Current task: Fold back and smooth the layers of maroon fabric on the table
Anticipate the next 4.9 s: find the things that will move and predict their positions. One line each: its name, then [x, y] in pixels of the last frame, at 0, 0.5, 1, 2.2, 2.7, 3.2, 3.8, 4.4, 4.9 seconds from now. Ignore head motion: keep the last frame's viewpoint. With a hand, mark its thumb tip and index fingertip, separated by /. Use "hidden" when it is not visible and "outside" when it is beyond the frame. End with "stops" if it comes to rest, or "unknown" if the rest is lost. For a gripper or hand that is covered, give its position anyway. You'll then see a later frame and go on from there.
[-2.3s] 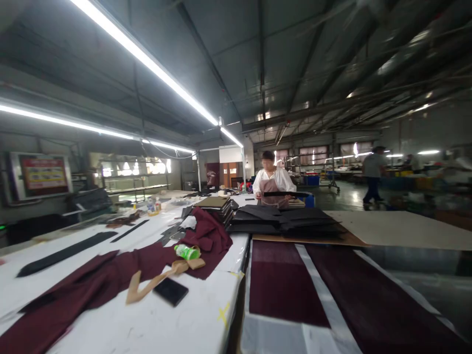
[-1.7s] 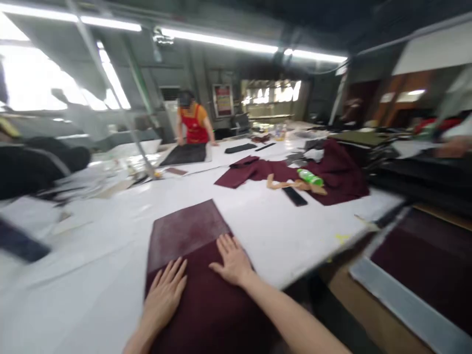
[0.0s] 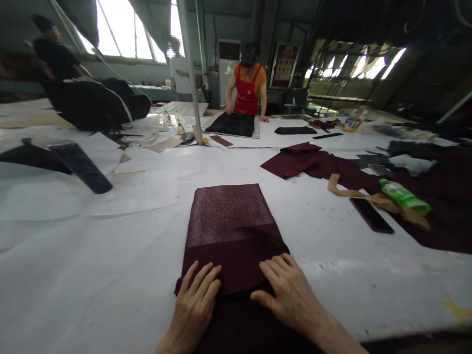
layered maroon fabric: [237, 265] [233, 266] [233, 255] [233, 254] [230, 251] [229, 247] [229, 248] [230, 249] [234, 249]
left hand: [213, 286]/[223, 286] [225, 299]/[225, 285] [220, 270]/[219, 264] [212, 250]/[210, 249] [208, 252]/[205, 244] [189, 246]/[195, 240] [188, 254]/[195, 246] [186, 258]/[193, 249] [197, 258]/[203, 255]
right hand: [253, 290]/[262, 277] [246, 250]/[248, 251] [222, 244]/[222, 241] [247, 245]/[256, 242] [217, 250]/[212, 244] [219, 241]/[209, 242] [220, 244]/[209, 244] stops

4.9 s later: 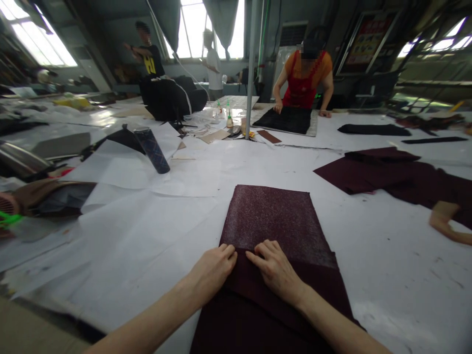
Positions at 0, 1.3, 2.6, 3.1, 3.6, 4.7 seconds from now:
layered maroon fabric: [271, 269] [277, 268] [281, 267] [278, 270] [276, 275] [271, 265]
left hand: [230, 264]/[236, 262] [258, 268]/[278, 257] [297, 273]/[321, 268] [280, 271]/[298, 266] [271, 270]/[270, 259] [251, 258]/[257, 246]
right hand: [256, 259]/[246, 253] [302, 268]/[289, 262] [348, 283]/[336, 276] [345, 286]/[327, 276] [291, 266]/[293, 265] [265, 256]/[265, 253]

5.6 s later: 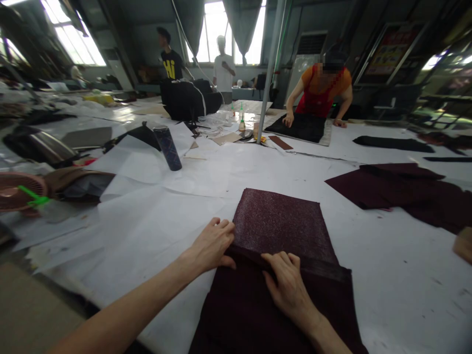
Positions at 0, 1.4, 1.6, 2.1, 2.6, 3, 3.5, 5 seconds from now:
layered maroon fabric: [277, 273] [274, 269] [275, 270] [278, 272] [279, 279] [281, 279] [285, 278] [289, 276]
left hand: [236, 270]/[229, 244] [225, 256]/[234, 251] [225, 258]/[234, 252] [234, 264]/[242, 260] [239, 267]/[248, 256] [243, 270]/[259, 256] [261, 275]/[282, 263] [299, 283]/[322, 277]
right hand: [269, 270]/[261, 259] [261, 262]/[248, 255] [261, 262]/[248, 255] [261, 263]/[248, 254] [273, 265]/[260, 258] [290, 271]/[276, 263] [315, 280]/[300, 270] [354, 295]/[335, 281]

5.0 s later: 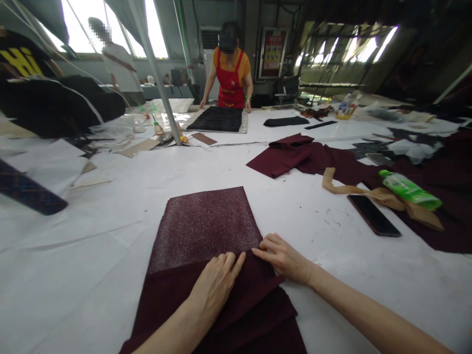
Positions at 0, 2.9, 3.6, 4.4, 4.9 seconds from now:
layered maroon fabric: [214, 271] [209, 261] [200, 288] [196, 274] [197, 273]
left hand: [226, 272]/[244, 254] [228, 262]/[226, 250] [168, 294]/[155, 275] [139, 286]/[153, 277] [138, 292]/[151, 277]

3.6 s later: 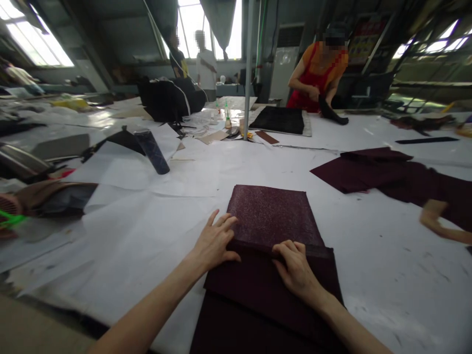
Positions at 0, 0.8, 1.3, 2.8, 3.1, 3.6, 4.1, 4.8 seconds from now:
layered maroon fabric: [270, 269] [267, 257] [268, 257] [273, 267] [275, 267] [276, 264] [277, 261] [276, 260]
left hand: [242, 262]/[234, 242] [223, 246]/[231, 243] [221, 250]/[230, 243] [229, 258]/[248, 245] [240, 259]/[255, 247] [258, 262]/[278, 251] [276, 263]/[290, 253] [290, 265]/[308, 257]
right hand: [280, 258]/[274, 255] [258, 250]/[247, 246] [260, 252]/[245, 246] [276, 254]/[265, 249] [287, 257]/[275, 252] [306, 261]/[292, 254] [319, 264]/[307, 257] [330, 268]/[318, 259]

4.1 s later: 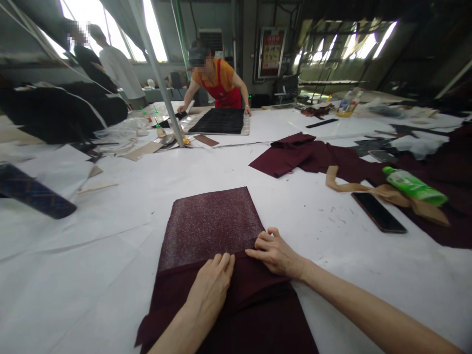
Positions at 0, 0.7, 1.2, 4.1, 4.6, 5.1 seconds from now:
layered maroon fabric: [220, 271] [219, 271] [220, 272] hidden hidden [214, 285]
left hand: [219, 274]/[234, 255] [234, 269]/[250, 252] [242, 268]/[256, 252] unknown
right hand: [257, 256]/[247, 253] [267, 254]/[257, 250] [280, 252]/[268, 247] unknown

